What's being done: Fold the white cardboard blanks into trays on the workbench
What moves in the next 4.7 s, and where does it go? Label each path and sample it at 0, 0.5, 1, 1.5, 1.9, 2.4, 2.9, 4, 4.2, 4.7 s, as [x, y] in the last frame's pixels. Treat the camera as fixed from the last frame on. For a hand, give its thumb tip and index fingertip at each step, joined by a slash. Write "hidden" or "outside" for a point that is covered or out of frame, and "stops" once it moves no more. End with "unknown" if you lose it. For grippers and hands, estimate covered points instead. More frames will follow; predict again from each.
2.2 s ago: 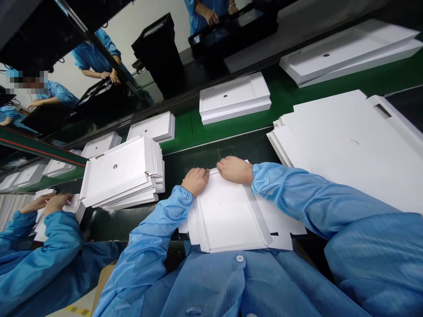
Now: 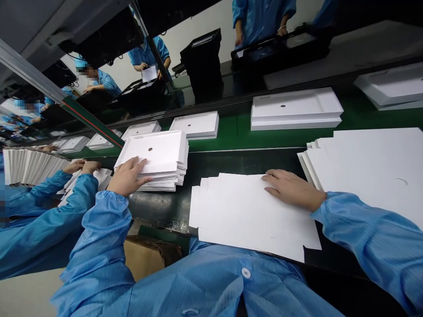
white cardboard blank: [254, 214] [254, 214] [254, 214] [254, 214] [254, 208] [254, 203] [251, 200] [250, 215] stops
left hand: [149, 175]/[145, 160] [173, 175]/[171, 162] [149, 171]/[151, 164] [159, 179]/[157, 166] [228, 190]/[230, 179] [227, 185]/[227, 177] [221, 185]/[222, 187] [240, 192]/[239, 195] [234, 191]/[240, 191] [237, 191]/[239, 182]
right hand: [267, 187]/[263, 179] [264, 188]/[260, 180] [265, 190]/[260, 181] [263, 190]/[259, 181] [263, 185]/[258, 174] [263, 184]/[262, 173] [269, 185]/[268, 189] [260, 195]/[257, 195] [260, 190]/[255, 192] [258, 192]/[255, 185]

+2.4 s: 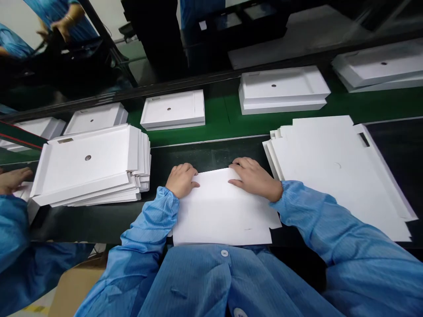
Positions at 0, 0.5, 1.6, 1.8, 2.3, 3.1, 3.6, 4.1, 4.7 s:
white cardboard blank: [223, 207] [221, 205] [221, 218] [219, 218] [220, 217] [217, 226] [218, 218] [216, 221] [213, 219]
left hand: [197, 184]/[196, 175] [190, 186]/[192, 188] [209, 190]/[209, 192] [204, 190]/[210, 188] [207, 189]/[209, 179] [204, 189]/[202, 186] [205, 188]/[204, 185] [206, 191]/[206, 188] [193, 190]/[198, 186]
right hand: [230, 179]/[229, 167] [235, 181]/[234, 183] [228, 190]/[225, 189] [227, 185]/[224, 187] [226, 187]/[223, 179] [233, 188]/[229, 186] [238, 184]/[230, 184] [232, 187]/[233, 190] [233, 184]/[232, 190]

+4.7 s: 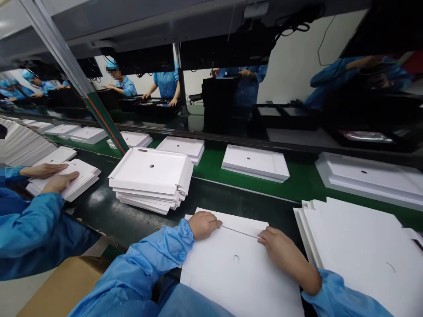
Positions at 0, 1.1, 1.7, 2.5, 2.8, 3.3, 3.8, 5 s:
white cardboard blank: [237, 262] [240, 262] [241, 265] [231, 264] [230, 263] [232, 265] [233, 260] [233, 254]
left hand: [217, 224]/[222, 222] [213, 218]/[218, 218] [217, 219]/[218, 219] [217, 220]/[219, 216] [217, 220]/[219, 218] [217, 220]/[216, 219] [210, 216]/[210, 216] [209, 211]/[208, 212]
right hand: [262, 236]/[259, 243] [270, 241]/[273, 248] [265, 243]/[264, 242] [224, 225]/[224, 219] [223, 223]/[222, 223] [222, 223]/[220, 224] [261, 240]/[258, 238] [270, 236]/[268, 238]

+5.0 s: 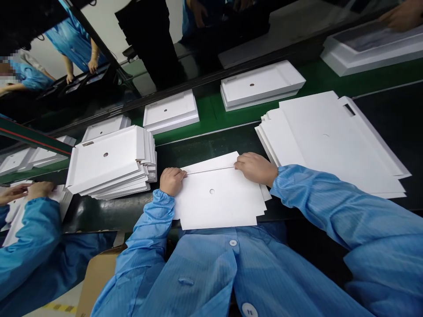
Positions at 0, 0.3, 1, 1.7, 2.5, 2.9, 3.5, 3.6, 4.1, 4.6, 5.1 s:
white cardboard blank: [215, 194] [215, 194] [219, 181] [213, 183] [217, 194] [215, 193] [214, 191] [214, 190] [213, 190] [213, 188] [208, 188]
right hand: [238, 166]/[237, 168] [237, 165]/[239, 168] [252, 192]/[266, 197] [222, 154]/[218, 139] [224, 160]/[224, 163] [222, 165]/[221, 166] [216, 158]/[212, 156] [215, 156]/[210, 152] [213, 158]/[212, 154] [214, 154]/[210, 150] [219, 151]/[211, 147]

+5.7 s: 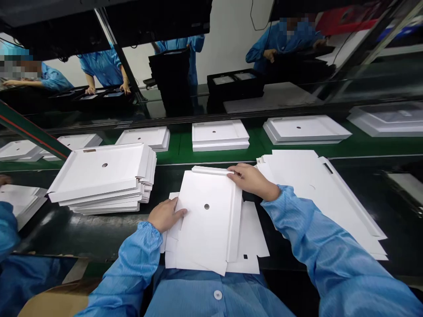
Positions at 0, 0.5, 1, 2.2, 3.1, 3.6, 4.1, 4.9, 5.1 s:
white cardboard blank: [207, 213] [195, 209] [197, 217] [204, 229] [210, 209] [209, 216] [212, 217] stops
left hand: [185, 209]/[180, 205] [184, 182]/[187, 183] [188, 188]/[193, 189] [194, 199]/[199, 198] [190, 189]/[191, 189] [202, 189]/[204, 181] [203, 183]/[207, 181] [201, 184]/[202, 180] [198, 184]/[202, 183]
right hand: [229, 174]/[226, 172] [231, 193]/[240, 194] [222, 187]/[228, 194] [226, 203]/[239, 208] [237, 201]/[238, 190] [231, 186]/[230, 185] [227, 181]/[225, 182] [228, 182]/[228, 184] [227, 182]/[228, 185]

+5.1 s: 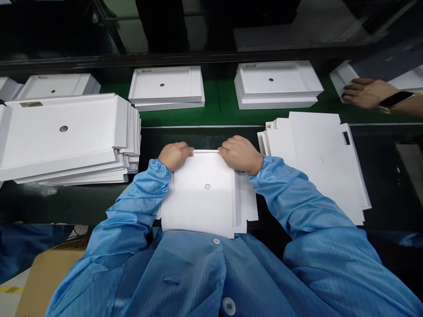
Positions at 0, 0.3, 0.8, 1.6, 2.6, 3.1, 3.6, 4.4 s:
white cardboard blank: [204, 188] [204, 188] [203, 188] [204, 187] [191, 193] [199, 203] [197, 202] [194, 203]
left hand: [190, 153]/[194, 151] [191, 152]/[194, 150] [188, 152]/[193, 151] [190, 151]/[195, 150] [179, 170]/[184, 165] [189, 197]/[187, 195] [191, 188]/[196, 185] [191, 182]/[191, 174]
right hand: [224, 151]/[223, 154] [224, 151]/[221, 152] [220, 152]/[217, 150] [212, 151]/[212, 151] [221, 169]/[219, 166] [217, 194]/[221, 189] [211, 183]/[208, 184] [208, 182]/[205, 173]

